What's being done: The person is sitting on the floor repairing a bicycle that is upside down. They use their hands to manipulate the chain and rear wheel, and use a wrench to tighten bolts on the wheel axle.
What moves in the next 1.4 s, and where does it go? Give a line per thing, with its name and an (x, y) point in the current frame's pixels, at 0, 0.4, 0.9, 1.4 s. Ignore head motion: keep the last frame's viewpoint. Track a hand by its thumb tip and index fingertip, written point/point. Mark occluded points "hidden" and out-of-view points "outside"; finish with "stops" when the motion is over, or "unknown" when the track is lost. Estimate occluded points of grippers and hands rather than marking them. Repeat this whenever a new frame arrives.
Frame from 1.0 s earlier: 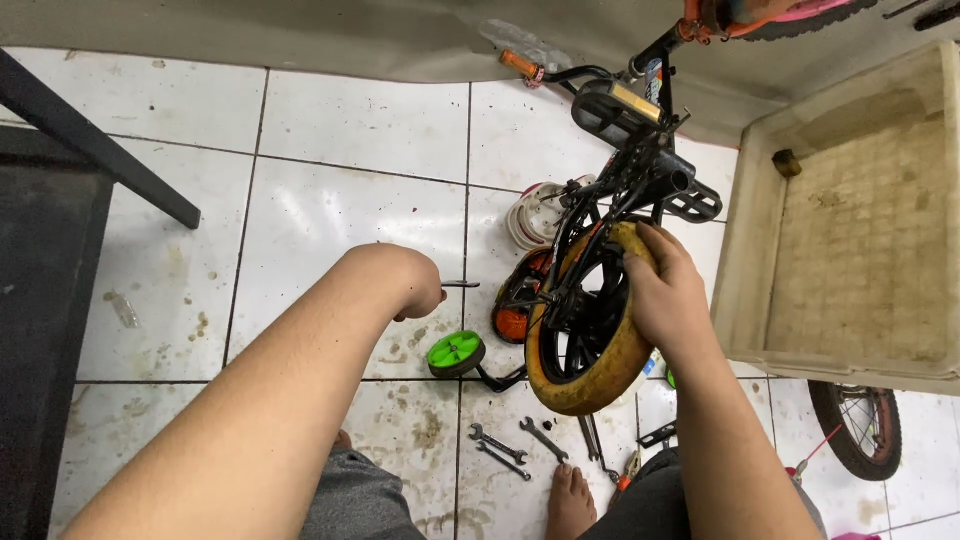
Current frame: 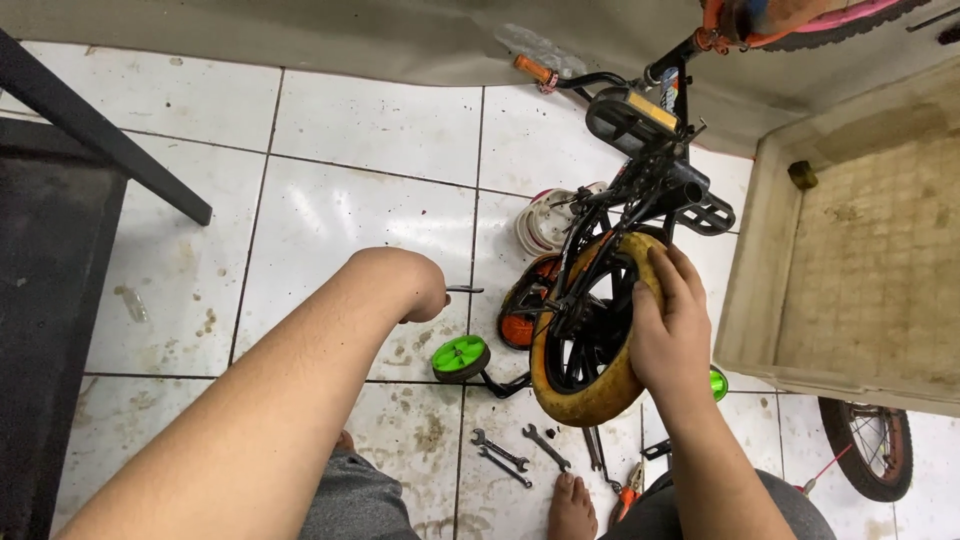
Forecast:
right hand: (638, 284)/(650, 244) (635, 263)/(635, 230) (634, 274)/(637, 238) (629, 271)/(631, 237)

